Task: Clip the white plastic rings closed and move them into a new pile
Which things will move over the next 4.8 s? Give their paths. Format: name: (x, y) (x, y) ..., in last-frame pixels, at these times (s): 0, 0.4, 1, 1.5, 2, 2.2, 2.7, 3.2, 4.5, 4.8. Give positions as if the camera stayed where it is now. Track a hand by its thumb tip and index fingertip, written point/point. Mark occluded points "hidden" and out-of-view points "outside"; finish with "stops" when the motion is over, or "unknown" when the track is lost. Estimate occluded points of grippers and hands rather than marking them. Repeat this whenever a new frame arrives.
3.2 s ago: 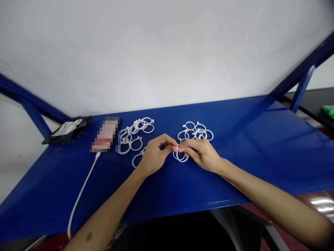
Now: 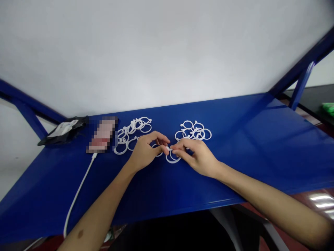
white plastic ring: (174, 154) (187, 133) hidden hidden hidden hidden hidden hidden hidden hidden
white plastic ring: (157, 150) (158, 146) (170, 147) (177, 148) (175, 155) (175, 156) (193, 131) hidden hidden hidden
white plastic ring: (133, 144) (133, 144) (133, 144) (133, 144) (133, 144) (133, 144) (141, 141) (149, 138) (173, 154) (176, 157)
left hand: (171, 145)/(167, 144) (164, 144)/(164, 143) (170, 141)/(172, 139) (172, 142)/(170, 136) (174, 141)/(169, 143) (174, 142)/(170, 146) (145, 135)/(145, 133) (158, 137)/(158, 134) (174, 142)/(173, 147) (174, 144)/(173, 150)
right hand: (174, 151)/(172, 152) (188, 128)/(182, 125) (176, 145)/(171, 139) (177, 141)/(175, 141) (177, 150)/(176, 152) (176, 150)/(174, 151) (190, 128)/(184, 125) (179, 141)/(174, 138) (178, 148)/(177, 151) (180, 152)/(174, 155)

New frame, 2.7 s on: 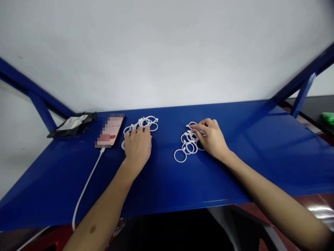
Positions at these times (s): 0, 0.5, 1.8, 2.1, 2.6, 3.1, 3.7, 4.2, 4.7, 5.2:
white plastic ring: (149, 139) (158, 136) (182, 151) (184, 154) (197, 132) hidden hidden hidden hidden hidden
white plastic ring: hidden hidden (152, 126) (152, 126) (152, 126) (153, 129) (165, 124) (181, 137) (182, 142) (183, 151)
left hand: (151, 134)/(151, 132) (164, 136)/(165, 133) (181, 141)/(180, 146) (180, 143)/(179, 148) (155, 130)/(151, 123) (152, 130)/(154, 130) (161, 125)/(161, 125) (175, 138)/(178, 130) (180, 140)/(176, 140) (181, 143)/(178, 144)
right hand: (195, 129)/(190, 126) (185, 141)/(180, 138) (185, 147)/(183, 150) (186, 151)/(181, 153) (194, 128)/(189, 126) (192, 130)/(188, 127) (188, 135)/(184, 131) (183, 146)/(183, 146) (185, 142)/(182, 134) (184, 148)/(184, 149)

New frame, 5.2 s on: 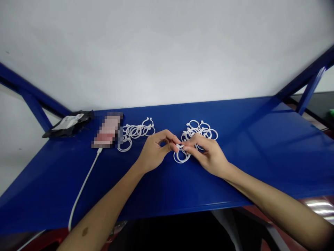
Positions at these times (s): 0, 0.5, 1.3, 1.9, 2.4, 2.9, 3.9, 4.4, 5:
white plastic ring: (183, 153) (191, 140) hidden hidden hidden hidden hidden hidden hidden
white plastic ring: hidden hidden (150, 127) (182, 139) (184, 151) (192, 136) hidden hidden hidden
white plastic ring: hidden hidden hidden (149, 129) (149, 129) (159, 131) (181, 136) (184, 150) (183, 149)
left hand: (181, 143)/(178, 144) (164, 132)/(164, 129) (152, 125)/(156, 119) (180, 140)/(172, 140) (182, 145)/(179, 143) (162, 132)/(157, 127) (186, 147)/(181, 146) (184, 144)/(179, 141) (180, 140)/(174, 138)
right hand: (185, 148)/(185, 150) (189, 135)/(188, 136) (190, 133)/(187, 129) (187, 143)/(182, 132) (185, 147)/(183, 149) (191, 132)/(188, 132) (186, 141)/(184, 135) (184, 145)/(181, 145) (185, 143)/(180, 144)

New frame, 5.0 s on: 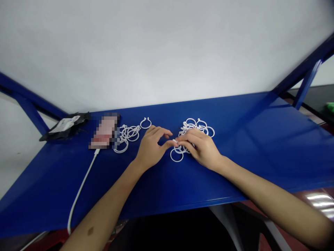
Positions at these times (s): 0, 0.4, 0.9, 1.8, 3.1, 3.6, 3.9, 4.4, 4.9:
white plastic ring: (180, 147) (194, 130) hidden hidden hidden hidden hidden hidden hidden
white plastic ring: (146, 123) (148, 126) (170, 137) (180, 150) hidden hidden hidden hidden hidden
white plastic ring: hidden hidden hidden hidden hidden hidden hidden (138, 129) (177, 141)
left hand: (176, 139)/(171, 136) (151, 128)/(152, 129) (179, 143)/(177, 147) (180, 140)/(177, 140) (141, 132)/(142, 129) (138, 133)/(141, 129) (140, 131)/(139, 130) (140, 126)/(138, 129) (176, 138)/(170, 145)
right hand: (182, 141)/(176, 142) (191, 125)/(188, 122) (181, 141)/(178, 138) (181, 143)/(178, 144) (185, 133)/(182, 128) (184, 135)/(181, 131) (185, 134)/(182, 131) (185, 135)/(181, 132) (183, 140)/(179, 134)

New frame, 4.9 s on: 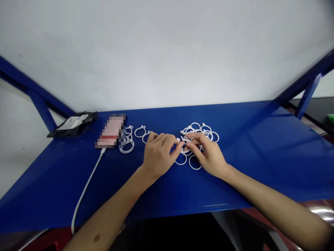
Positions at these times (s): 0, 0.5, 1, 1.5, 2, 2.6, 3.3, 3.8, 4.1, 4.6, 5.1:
white plastic ring: (182, 144) (185, 153) (189, 144) hidden hidden hidden hidden hidden hidden hidden hidden
white plastic ring: (148, 138) (148, 138) (152, 137) (155, 135) (181, 140) (187, 151) (185, 153) (186, 146) (173, 142) stops
white plastic ring: (140, 132) (140, 132) (140, 132) (140, 132) (140, 132) (140, 132) (140, 132) (140, 132) (149, 131) (163, 130) (184, 150)
left hand: (181, 141)/(175, 148) (184, 142)/(177, 150) (173, 137)/(165, 136) (157, 135)/(158, 132) (180, 144)/(177, 137) (183, 143)/(180, 143) (184, 146)/(175, 143) (168, 134)/(162, 130) (152, 130)/(145, 127) (165, 133)/(165, 125) (185, 148)/(182, 146)
right hand: (188, 143)/(184, 137) (188, 149)/(184, 148) (192, 139)/(186, 139) (199, 126)/(193, 123) (186, 147)/(181, 139) (185, 147)/(183, 144) (187, 147)/(186, 147) (187, 141)/(184, 141) (187, 136)/(183, 133) (187, 141)/(182, 137) (186, 147)/(184, 147)

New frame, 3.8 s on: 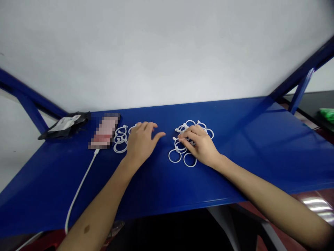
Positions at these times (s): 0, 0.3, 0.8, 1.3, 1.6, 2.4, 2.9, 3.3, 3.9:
white plastic ring: (180, 144) (166, 140) stops
white plastic ring: (133, 130) (142, 130) (157, 128) (178, 148) (179, 143) (181, 154) (176, 141) (171, 141) (171, 141)
left hand: (163, 133)/(157, 129) (148, 129)/(140, 126) (159, 132)/(160, 124) (179, 146)/(176, 144) (175, 138)/(169, 143) (179, 146)/(174, 139) (174, 138)/(172, 140) (162, 129)/(162, 130) (131, 130)/(136, 124)
right hand: (181, 139)/(179, 140) (182, 134)/(178, 131) (181, 139)/(177, 135) (180, 146)/(178, 146) (180, 149)/(178, 148) (180, 147)/(180, 152) (182, 139)/(179, 135) (188, 132)/(185, 130) (186, 135)/(183, 136)

